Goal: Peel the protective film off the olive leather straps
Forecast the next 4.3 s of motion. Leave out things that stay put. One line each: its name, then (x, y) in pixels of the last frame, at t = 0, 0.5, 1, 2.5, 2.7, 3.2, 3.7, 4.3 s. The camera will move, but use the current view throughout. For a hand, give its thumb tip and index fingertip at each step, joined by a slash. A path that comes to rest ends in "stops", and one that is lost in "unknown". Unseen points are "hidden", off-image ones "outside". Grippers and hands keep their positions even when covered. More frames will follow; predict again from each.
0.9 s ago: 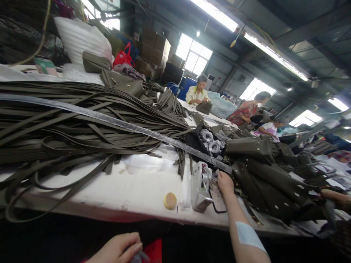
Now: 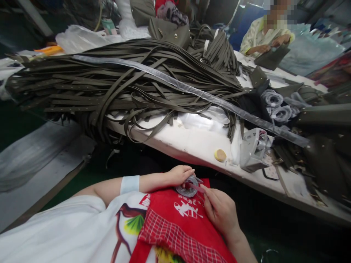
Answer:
film-wrapped olive strap: (188, 187) (189, 192) (197, 195) (193, 181) (200, 172) (200, 172) (202, 171) (194, 164)
white paper strip: (199, 186) (197, 184) (202, 178) (202, 178) (201, 172) (198, 175) (201, 175) (197, 166)
left hand: (197, 171)/(194, 179) (198, 182)/(195, 189) (202, 192)/(202, 194) (206, 174)/(201, 172) (205, 169)/(200, 165) (202, 170)/(198, 167) (204, 171)/(201, 170) (201, 163)/(197, 160)
right hand: (206, 198)/(200, 187) (203, 185)/(198, 184) (200, 179)/(197, 184) (214, 186)/(209, 174) (265, 167)/(264, 162) (267, 164)/(263, 166) (260, 167)/(255, 169) (201, 172)/(199, 176)

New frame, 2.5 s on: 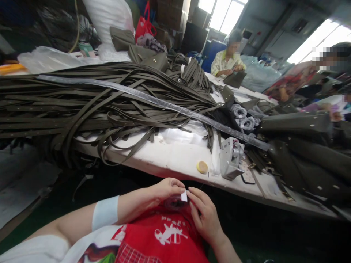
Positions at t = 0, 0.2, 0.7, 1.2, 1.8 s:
film-wrapped olive strap: (175, 200) (182, 189) (183, 189) (184, 187) (176, 181)
white paper strip: (184, 196) (183, 189) (181, 192) (183, 192) (179, 183)
left hand: (187, 191)/(184, 188) (186, 185)/(183, 180) (183, 187)/(181, 183) (186, 187)/(184, 186) (182, 179)/(179, 176)
right hand: (197, 202)/(191, 190) (240, 174)/(239, 169) (242, 171)/(239, 172) (237, 174)/(234, 177) (183, 189)/(182, 193)

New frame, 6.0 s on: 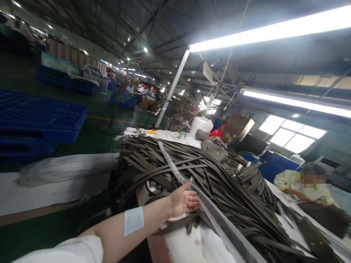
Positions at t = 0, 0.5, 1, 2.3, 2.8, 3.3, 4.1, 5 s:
film-wrapped olive strap: (202, 199) (215, 254) outside outside outside outside outside outside
left hand: (191, 181)/(199, 195) (202, 219)/(206, 240) outside outside unknown

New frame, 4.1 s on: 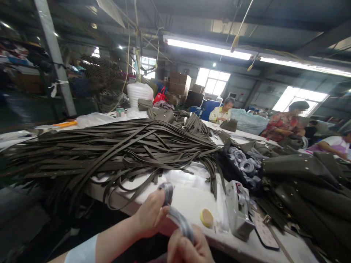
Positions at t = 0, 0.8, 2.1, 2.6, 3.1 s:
film-wrapped olive strap: (171, 207) (167, 202) (162, 195) (177, 209) (179, 217)
left hand: (168, 201)/(171, 202) (165, 210)/(167, 202) (164, 178)/(167, 195) (180, 214)/(171, 227) (179, 198)/(178, 219)

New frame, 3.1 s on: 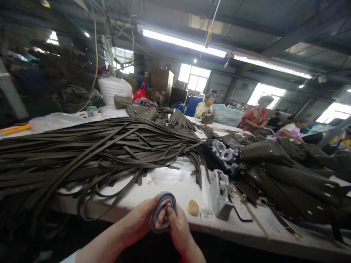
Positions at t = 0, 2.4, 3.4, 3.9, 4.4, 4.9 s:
film-wrapped olive strap: (163, 212) hidden outside stops
white paper strip: hidden (241, 178) (168, 200) stops
left hand: (162, 194)/(163, 214) (178, 249)/(177, 262) (170, 258)/outside stops
right hand: (170, 206)/(160, 213) (246, 181)/(246, 181) (180, 211)/(176, 211) (174, 206)/(174, 209) stops

